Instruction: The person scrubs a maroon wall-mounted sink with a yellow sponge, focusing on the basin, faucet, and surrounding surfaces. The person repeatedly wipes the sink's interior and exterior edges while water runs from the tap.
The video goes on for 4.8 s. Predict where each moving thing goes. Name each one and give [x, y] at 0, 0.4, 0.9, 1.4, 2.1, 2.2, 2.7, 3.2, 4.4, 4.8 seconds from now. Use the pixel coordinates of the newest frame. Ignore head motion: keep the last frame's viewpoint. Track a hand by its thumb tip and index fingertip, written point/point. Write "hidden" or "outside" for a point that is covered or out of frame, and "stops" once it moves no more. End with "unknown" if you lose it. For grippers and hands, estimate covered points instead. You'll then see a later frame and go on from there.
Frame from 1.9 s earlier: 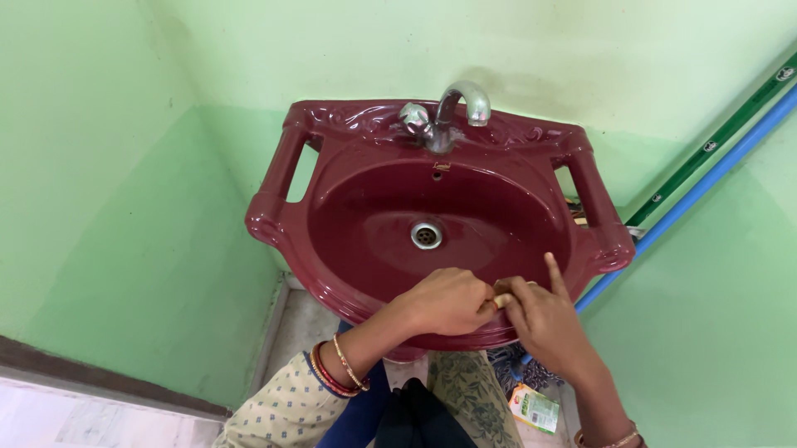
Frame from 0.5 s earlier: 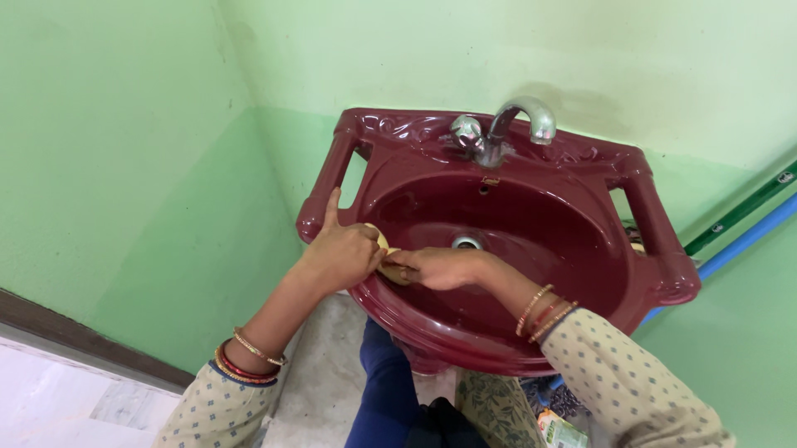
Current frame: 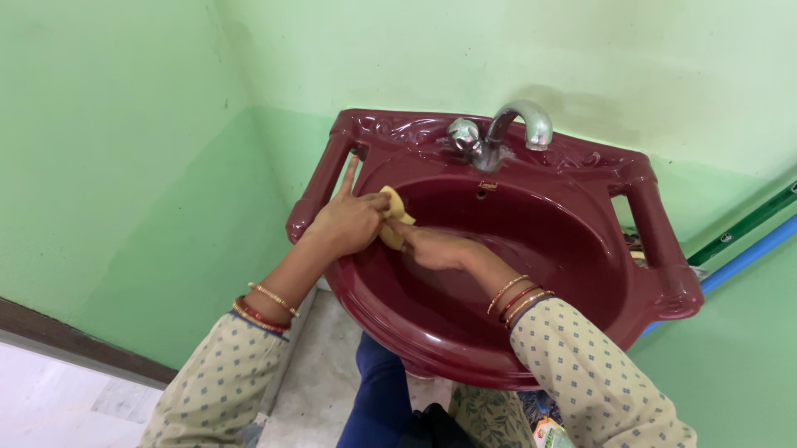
yellow sponge: [395, 217] [434, 197] [409, 208] [389, 225] [471, 180] [477, 179] [474, 188] [501, 196] [548, 213] [588, 261]
left hand: [376, 220]/[375, 218] [411, 204]/[411, 200] [392, 216]/[389, 212] [381, 240]/[376, 232] [465, 206]/[475, 194] [472, 206]/[474, 195] [460, 231]/[462, 207] [514, 261]/[499, 220] [564, 267]/[554, 228] [579, 290]/[586, 281]
right hand: [413, 250]/[385, 214] [443, 235]/[427, 191] [428, 247]/[402, 205] [414, 264]/[378, 230] [469, 217]/[460, 197] [475, 216]/[471, 190] [475, 226]/[473, 206] [514, 232]/[508, 215] [549, 248]/[547, 237] [596, 283]/[599, 280]

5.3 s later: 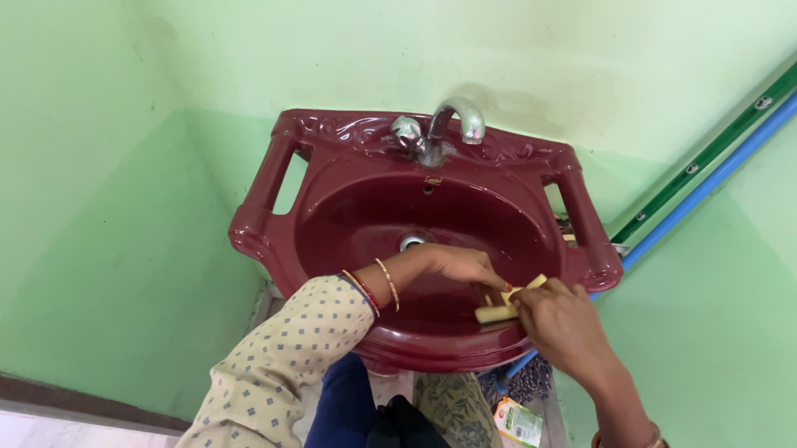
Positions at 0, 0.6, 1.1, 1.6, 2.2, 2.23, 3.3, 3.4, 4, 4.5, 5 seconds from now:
yellow sponge: [508, 305] [410, 327] [434, 319] [342, 298] [336, 238] [339, 236] [344, 282] [352, 296] [344, 263] [376, 224] [374, 279]
left hand: [507, 288]/[500, 303] [418, 316]/[370, 329] [436, 328]/[408, 337] [335, 289]/[319, 303] [319, 246]/[315, 243] [323, 243]/[320, 238] [320, 276]/[316, 275] [325, 290]/[319, 288] [322, 268]/[323, 261] [359, 255]/[363, 242] [356, 276]/[358, 262]
right hand: [521, 307]/[515, 299] [431, 331]/[426, 325] [446, 332]/[442, 320] [357, 309]/[340, 297] [357, 263]/[324, 236] [360, 261]/[327, 232] [362, 274]/[339, 268] [366, 282]/[339, 286] [367, 274]/[329, 261] [396, 256]/[375, 239] [384, 269]/[379, 266]

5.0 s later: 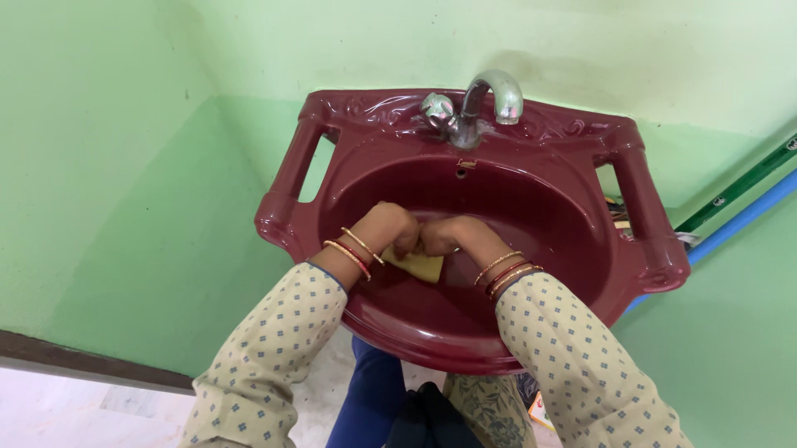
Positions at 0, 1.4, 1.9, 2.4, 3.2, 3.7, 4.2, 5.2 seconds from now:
yellow sponge: [417, 263] [452, 210] [474, 229] [465, 271] [468, 206] [463, 165] [473, 182] [506, 178]
left hand: [398, 259]/[401, 245] [454, 248]/[457, 239] [453, 253]/[462, 248] [459, 263]/[451, 251] [457, 257]/[467, 225] [457, 233]/[455, 201] [470, 249]/[469, 213] [531, 253]/[515, 207]
right hand: [427, 253]/[422, 249] [475, 244]/[458, 224] [490, 246]/[488, 241] [470, 264]/[461, 259] [486, 243]/[481, 224] [478, 215]/[459, 180] [490, 238]/[467, 191] [508, 215]/[501, 192]

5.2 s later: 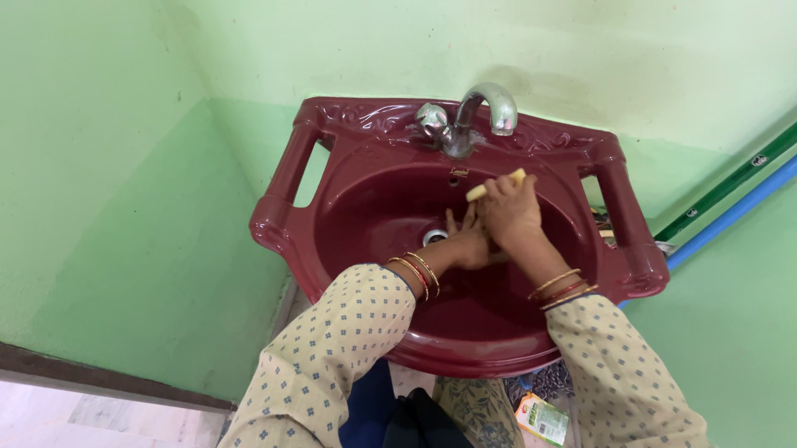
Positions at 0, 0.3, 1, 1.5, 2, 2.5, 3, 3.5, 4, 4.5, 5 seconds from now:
yellow sponge: [494, 187] [537, 209] [551, 267] [516, 208] [539, 294] [462, 315] [366, 266] [398, 194] [396, 199] [344, 245] [312, 225]
left hand: [516, 260]/[502, 216] [542, 279]/[539, 230] [546, 277]/[548, 274] [522, 252]/[515, 234] [539, 284]/[534, 287] [477, 311]/[452, 314] [355, 253]/[347, 244] [384, 223]/[398, 198] [381, 220]/[387, 204] [344, 235]/[315, 228] [299, 237]/[298, 228]
right hand: [495, 222]/[488, 200] [537, 238]/[538, 226] [561, 276]/[573, 268] [530, 242]/[525, 227] [556, 290]/[558, 296] [483, 315]/[479, 313] [392, 275]/[354, 253] [402, 237]/[382, 199] [394, 234]/[384, 200] [353, 249]/[336, 239] [324, 252]/[311, 228]

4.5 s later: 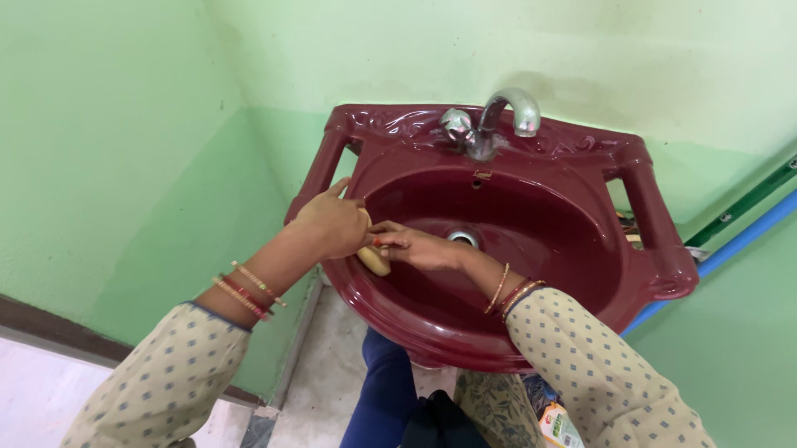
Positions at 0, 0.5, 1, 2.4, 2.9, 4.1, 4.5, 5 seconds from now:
yellow sponge: [371, 250] [341, 231] [336, 214] [326, 266] [391, 316] [347, 289] [409, 327] [514, 353]
left hand: [371, 240]/[343, 234] [328, 241]/[328, 234] [322, 229]/[325, 210] [328, 295]/[321, 268] [388, 360]/[380, 335] [335, 312]/[330, 304] [393, 364]/[391, 343] [494, 400]/[488, 370]
right hand: [379, 254]/[363, 245] [353, 256]/[340, 234] [353, 237]/[337, 211] [348, 288]/[338, 282] [398, 358]/[386, 333] [335, 336]/[336, 307] [395, 373]/[394, 346] [510, 391]/[501, 382]

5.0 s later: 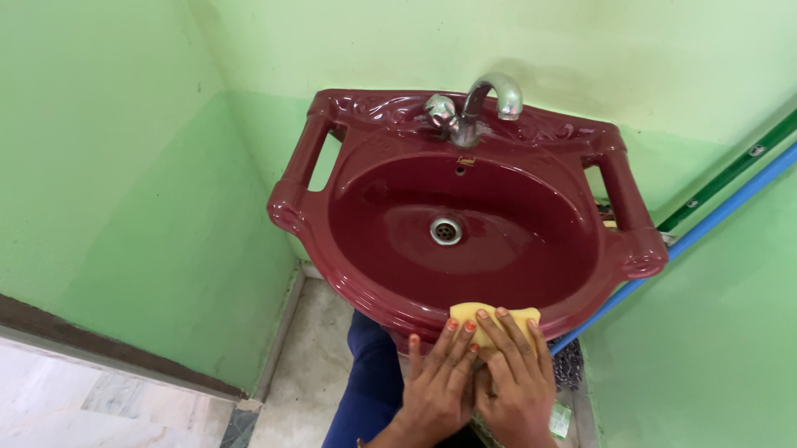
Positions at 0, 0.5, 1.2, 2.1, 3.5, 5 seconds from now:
yellow sponge: [493, 325] [427, 321] [548, 320] [560, 319] [573, 304] [571, 307]
left hand: [474, 370]/[469, 341] [402, 352]/[404, 335] [527, 383]/[529, 346] [539, 379]/[550, 344] [581, 370]/[573, 329] [562, 371]/[563, 336]
right hand: [489, 360]/[481, 352] [417, 357]/[413, 339] [548, 348]/[545, 349] [565, 353]/[561, 345] [588, 337]/[583, 333] [584, 339]/[578, 333]

